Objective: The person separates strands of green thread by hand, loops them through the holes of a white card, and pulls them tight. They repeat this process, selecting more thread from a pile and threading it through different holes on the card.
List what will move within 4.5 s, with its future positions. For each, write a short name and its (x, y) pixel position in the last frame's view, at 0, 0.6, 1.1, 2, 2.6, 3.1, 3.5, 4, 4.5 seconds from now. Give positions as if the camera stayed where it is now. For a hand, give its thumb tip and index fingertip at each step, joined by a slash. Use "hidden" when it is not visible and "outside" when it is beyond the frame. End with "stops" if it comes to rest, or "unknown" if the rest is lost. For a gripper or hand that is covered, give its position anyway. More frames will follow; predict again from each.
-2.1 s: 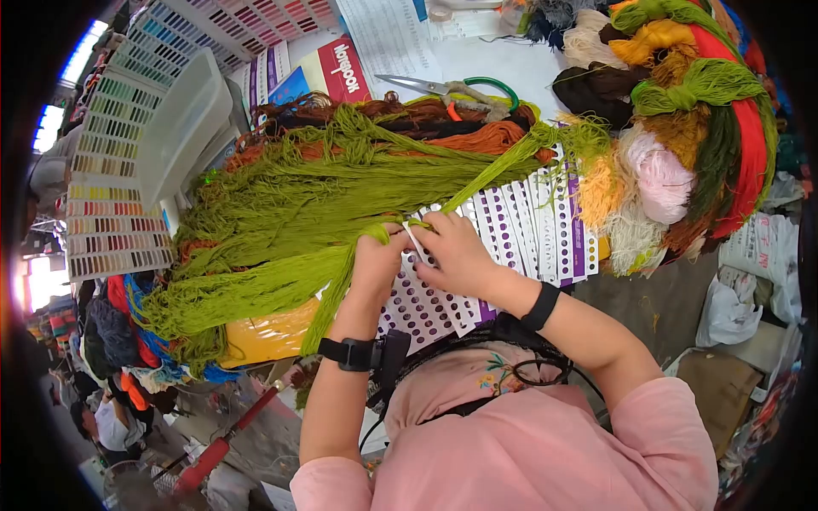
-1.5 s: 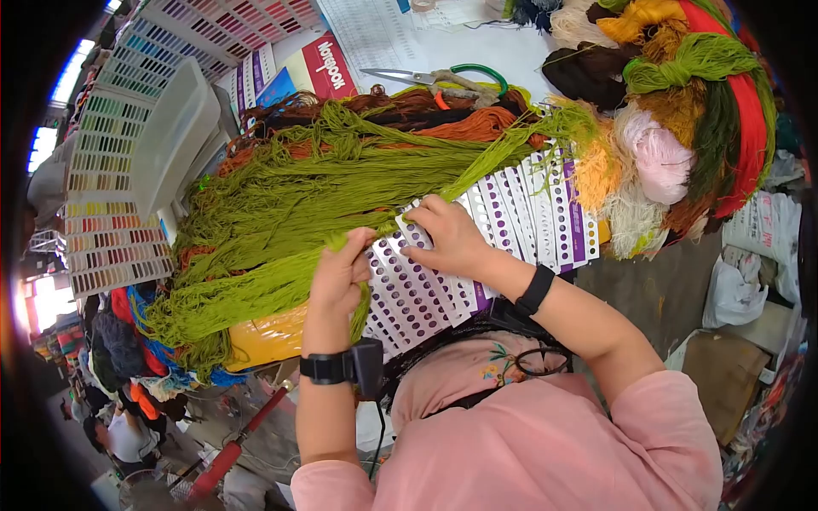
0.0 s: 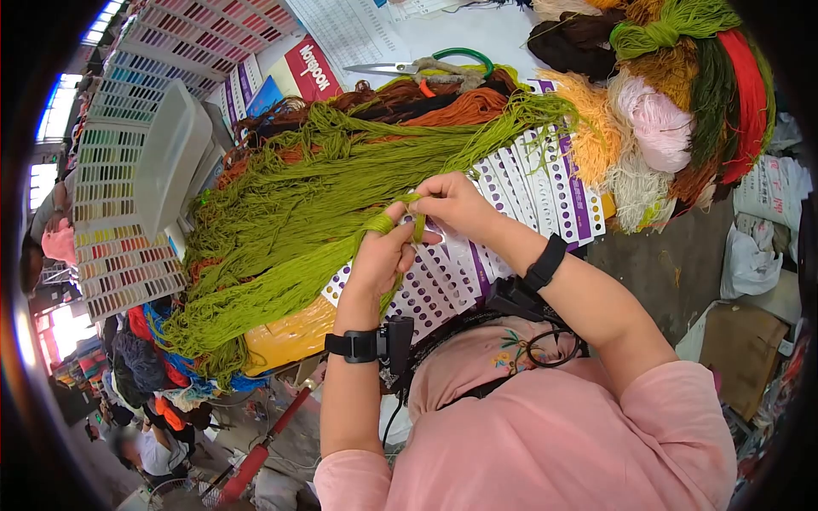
green thread bundle: (377, 225) (353, 310) (196, 335) (316, 241) (342, 231) (293, 265) (260, 320) (353, 258) (361, 250)
green thread strands: (454, 172) (410, 206) (280, 255) (354, 235) (376, 226) (336, 244) (308, 271) hidden hidden
white punched thread card: (447, 255) (443, 261) (438, 262) (439, 261) (437, 261) (440, 262) (444, 261) (435, 267) (429, 270)
left hand: (409, 221)/(417, 205) (335, 240)/(339, 255) (155, 321)/(158, 310) (337, 250)/(330, 247) (371, 235)/(368, 225) (299, 272)/(300, 267) (228, 269)/(236, 266) (393, 224)/(397, 231) (391, 227)/(395, 230)
right hand: (416, 208)/(423, 216) (411, 234)/(404, 203) (409, 235)/(403, 203) (409, 233)/(404, 204) (407, 231)/(403, 204) (407, 233)/(404, 205) (408, 230)/(403, 204) (418, 216)/(410, 215) (405, 227)/(398, 220)

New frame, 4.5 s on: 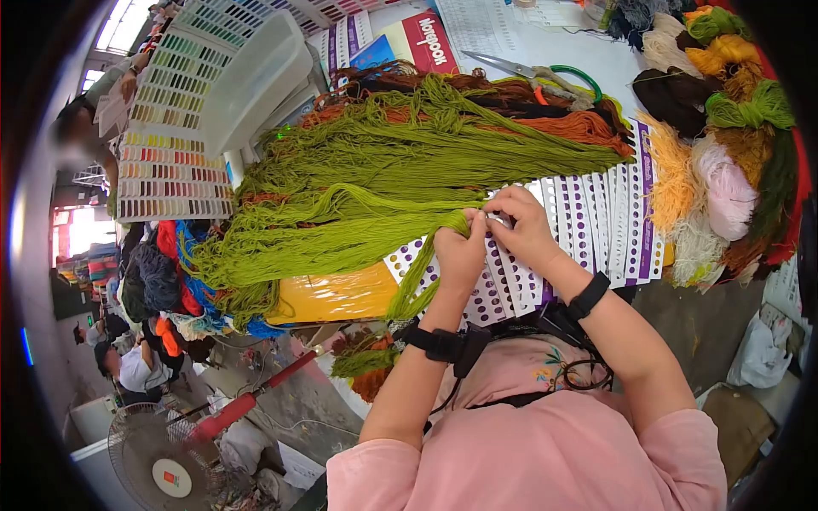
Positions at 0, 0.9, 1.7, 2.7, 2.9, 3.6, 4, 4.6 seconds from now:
green thread bundle: (445, 227) (346, 194) (350, 342) (412, 349) (413, 347) (406, 346) (406, 336) (405, 339)
white punched thread card: (509, 266) (516, 258) (511, 272) (467, 299) stops
left hand: (482, 214)/(483, 218) (376, 198)/(372, 194) (324, 317)/(343, 303) (425, 345)/(452, 326) (411, 337)/(444, 317) (422, 338)/(437, 323) (430, 331)/(435, 313) (403, 328)/(434, 299)
right hand: (496, 219)/(493, 210) (496, 218)/(497, 217) (492, 235)/(487, 223) (464, 352)/(456, 355) (470, 342)/(457, 343) (458, 341)/(453, 344) (448, 340)/(449, 346) (438, 329)/(430, 323)

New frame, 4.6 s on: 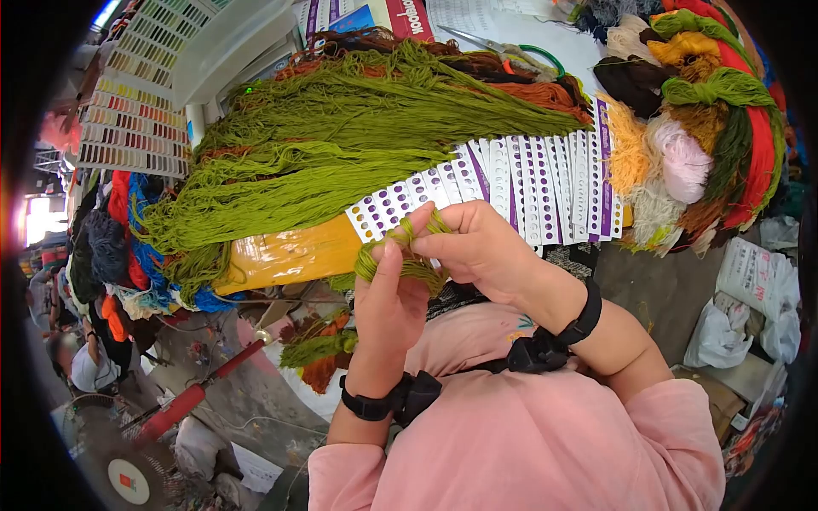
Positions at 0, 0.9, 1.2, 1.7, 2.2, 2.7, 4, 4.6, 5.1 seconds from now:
green thread bundle: (383, 255) (370, 251) (369, 254) (367, 254) (361, 256) (366, 256) (364, 257) (371, 256) (305, 258)
green thread strands: (435, 224) (437, 219) (430, 214) (425, 213) (423, 198) (423, 214) (421, 217) (425, 215) (514, 123)
left hand: (383, 239)/(415, 211) (387, 236)/(400, 215) (394, 240)/(394, 222) (387, 241)/(394, 214) (371, 240)/(389, 214) (376, 237)/(400, 213) (391, 247)/(390, 228) (362, 249)/(377, 242) (241, 285)/(241, 297)
right hand: (421, 242)/(411, 240) (428, 241)/(424, 240) (416, 234)/(402, 237) (408, 233)/(401, 240) (424, 212)/(420, 215) (402, 237)/(395, 237) (412, 240)/(416, 249) (424, 235)/(432, 243) (632, 81)/(601, 73)

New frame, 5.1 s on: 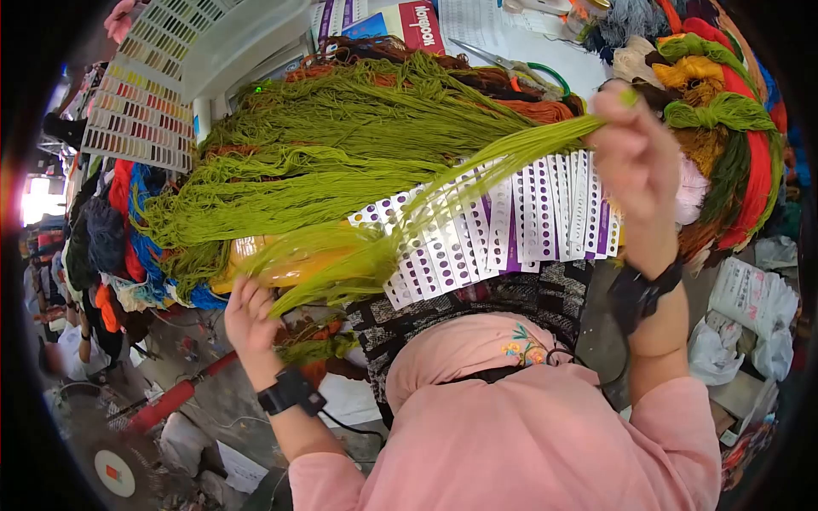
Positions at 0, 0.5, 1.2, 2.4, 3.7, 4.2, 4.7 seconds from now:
green thread bundle: (307, 262) (257, 367) (433, 164) (451, 159) (393, 289) stops
green thread strands: (524, 146) (683, 115) (556, 124) (557, 141) hidden hidden hidden
left hand: (241, 286)/(241, 297) (196, 330)/(196, 325) (475, 173)/(473, 179) (486, 170)/(479, 166) (359, 260)/(414, 240) stops
right hand: (639, 111)/(610, 102) (720, 62)/(714, 56) (492, 174)/(498, 157) (502, 172)/(501, 155) (429, 265)/(423, 269) (418, 269)/(420, 275) (413, 266)/(407, 274)

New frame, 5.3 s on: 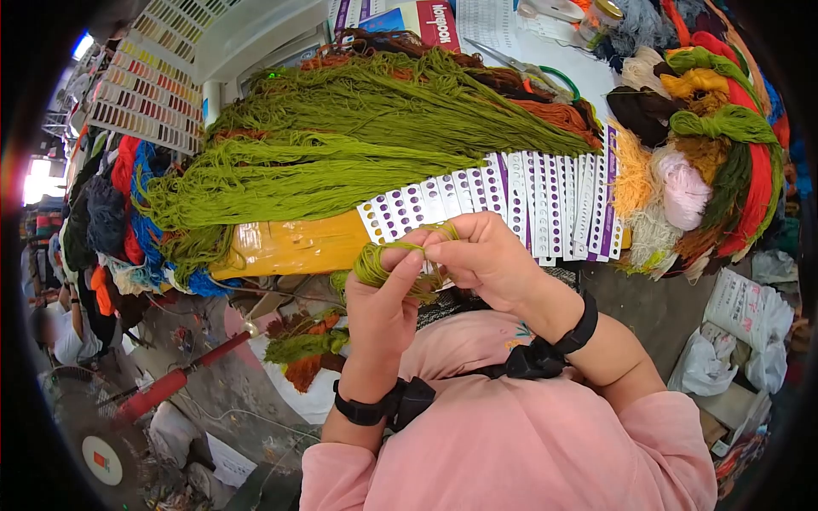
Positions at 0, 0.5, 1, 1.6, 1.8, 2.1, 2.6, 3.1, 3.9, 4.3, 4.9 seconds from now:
green thread bundle: (381, 262) (378, 262) (394, 270) (383, 264) (383, 265) (387, 269) (386, 264) (396, 248) (249, 267) (245, 295) (356, 244)
green thread strands: (444, 231) (436, 235) (438, 237) (441, 234) (444, 230) (441, 222) (438, 232) (468, 259) (576, 114) (560, 159) (517, 186)
left hand: (399, 255)/(410, 238) (384, 250)/(405, 234) (361, 244)/(418, 225) (401, 257)/(404, 248) (393, 260)/(403, 248) (374, 252)/(406, 233) (390, 247)/(412, 228) (401, 242)/(405, 269) (143, 285)/(153, 295) (140, 290)/(145, 301) (388, 266)/(383, 270)
right hand: (433, 246)/(423, 247) (425, 252)/(413, 251) (427, 269)/(419, 267) (433, 258)/(428, 255) (443, 251)/(430, 249) (440, 239)/(428, 244) (422, 253)/(415, 251) (481, 270)/(481, 270) (751, 73)/(749, 81) (712, 86)/(715, 87) (659, 142)/(662, 153)

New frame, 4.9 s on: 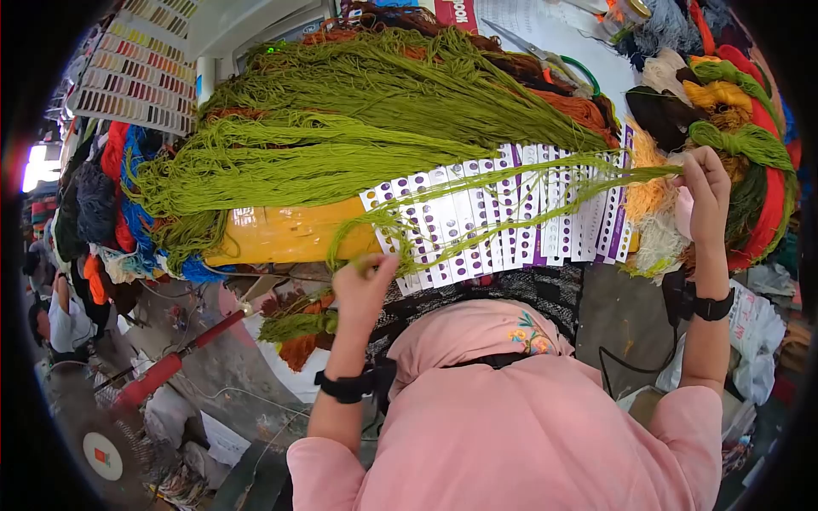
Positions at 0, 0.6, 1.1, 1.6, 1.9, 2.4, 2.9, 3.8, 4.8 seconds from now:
green thread bundle: (358, 236) (254, 244) (216, 317) (300, 260) (477, 151) (486, 142) (489, 141) (360, 174) (426, 259)
green thread strands: (537, 189) (600, 167) (609, 204) (679, 116) (594, 132) (592, 135) (597, 138) (435, 141) hidden
left hand: (392, 262)/(386, 264) (191, 251)/(200, 258) (154, 323)/(159, 333) (377, 164)/(386, 167) (522, 158)/(522, 162) (522, 153)/(525, 161) (504, 141)/(503, 148) (325, 104)/(316, 130) (407, 242)/(460, 223)
right hand: (687, 159)/(688, 171) (778, 160)/(783, 173) unknown

